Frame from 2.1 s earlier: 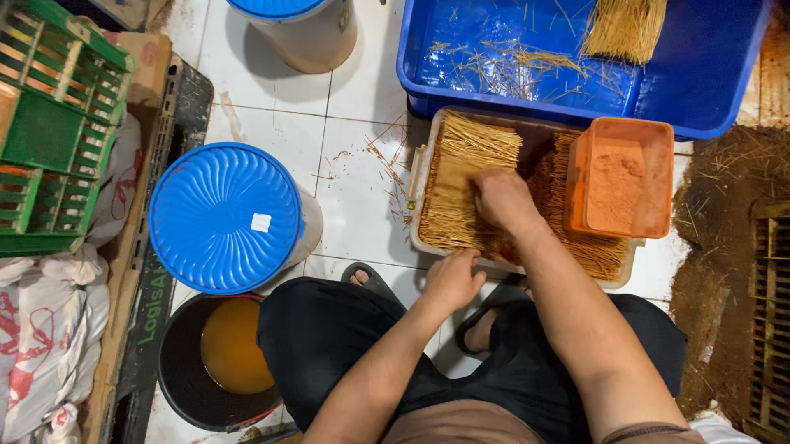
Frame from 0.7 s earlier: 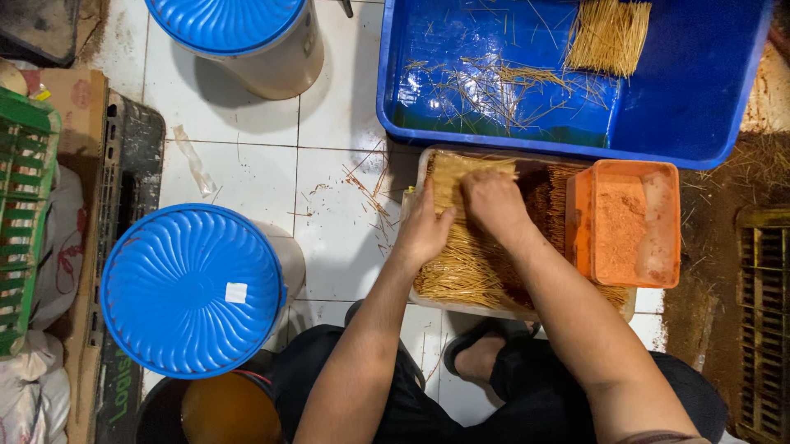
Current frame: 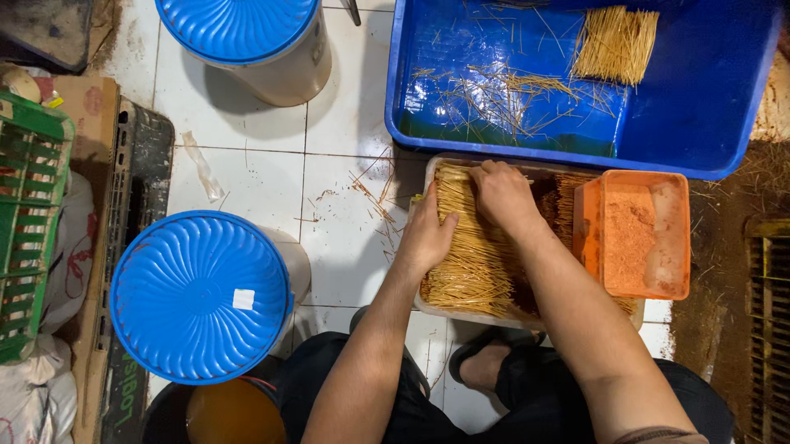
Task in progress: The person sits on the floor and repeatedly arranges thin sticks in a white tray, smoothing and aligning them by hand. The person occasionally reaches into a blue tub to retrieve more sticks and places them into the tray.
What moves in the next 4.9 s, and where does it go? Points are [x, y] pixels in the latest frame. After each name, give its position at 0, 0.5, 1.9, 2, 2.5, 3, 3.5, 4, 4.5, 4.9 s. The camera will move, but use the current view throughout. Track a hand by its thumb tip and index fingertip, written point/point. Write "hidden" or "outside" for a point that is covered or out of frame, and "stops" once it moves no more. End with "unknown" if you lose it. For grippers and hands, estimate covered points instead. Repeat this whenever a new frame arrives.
left hand: [455, 214]/[427, 184] [453, 213]/[427, 182] [445, 242]/[432, 214] [447, 245]/[433, 216] [442, 255]/[427, 225] [433, 270]/[418, 240] [430, 264]/[415, 239] [444, 265]/[433, 235] [434, 231]/[415, 199] [446, 235]/[430, 202]
right hand: [487, 182]/[474, 165] [476, 179]/[481, 160] [443, 260]/[453, 226] [452, 255]/[460, 229] [537, 231]/[530, 231] [505, 252]/[531, 234] [483, 272]/[471, 262] [439, 248]/[457, 208] [454, 227]/[468, 196] [442, 212]/[456, 177]

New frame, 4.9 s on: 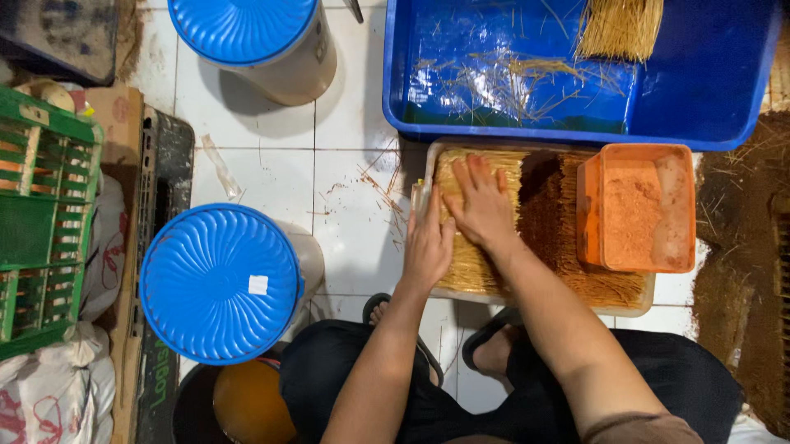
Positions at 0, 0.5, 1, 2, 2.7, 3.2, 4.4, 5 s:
left hand: [449, 215]/[433, 184] [421, 204]/[412, 186] [429, 205]/[420, 184] [454, 221]/[439, 194] [442, 242]/[426, 215] [447, 241]/[426, 211] [456, 230]/[440, 203] [485, 307]/[480, 289]
right hand: [445, 194]/[458, 160] [466, 189]/[468, 161] [443, 220]/[450, 190] [530, 211]/[519, 213] [500, 225]/[486, 217] [440, 223]/[449, 188] [620, 159]/[625, 146] [588, 197]/[582, 188]

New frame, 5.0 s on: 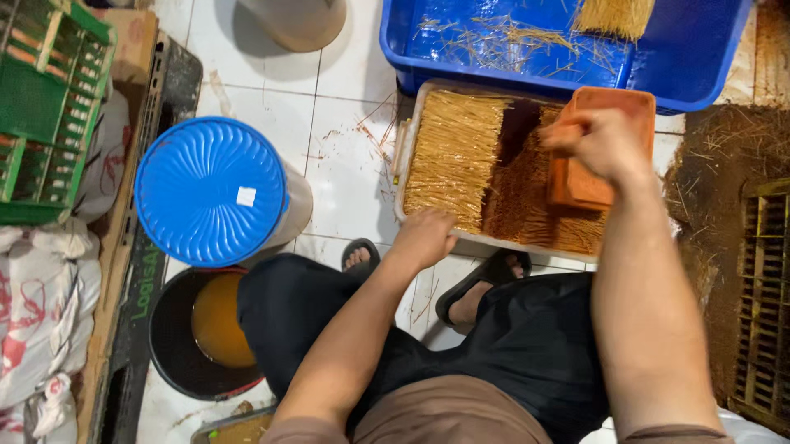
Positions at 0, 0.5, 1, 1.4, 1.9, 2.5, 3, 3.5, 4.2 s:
left hand: [454, 239]/[452, 224] [464, 254]/[464, 224] [466, 256]/[466, 226] [463, 250]/[462, 224] [462, 238]/[465, 214] [472, 240]/[478, 212] [474, 235]/[479, 200] [451, 235]/[458, 191] [454, 224]/[464, 190]
right hand: [555, 140]/[552, 134] [475, 175]/[472, 181] [452, 168]/[452, 163] [435, 166]/[437, 165] [446, 160]/[447, 155] [515, 125]/[500, 99] [585, 170]/[592, 167] [518, 126]/[515, 120] [468, 133]/[458, 130]

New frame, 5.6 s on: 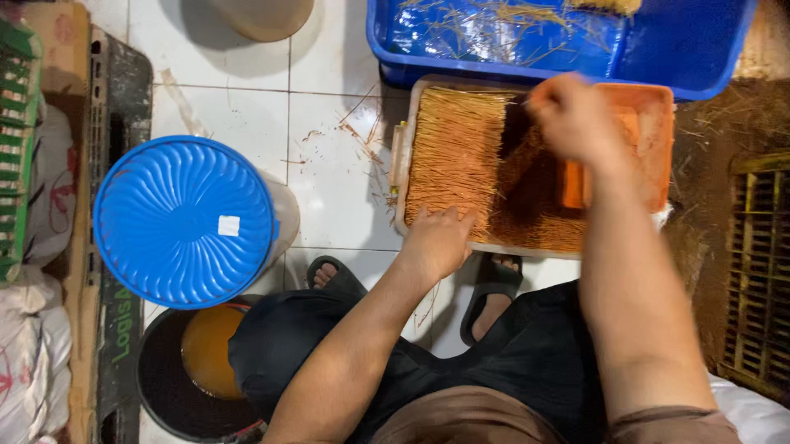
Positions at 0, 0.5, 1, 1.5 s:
right hand: [538, 103]/[541, 100] [676, 128]/[668, 121] [586, 141]/[588, 128] [448, 133]/[453, 130]

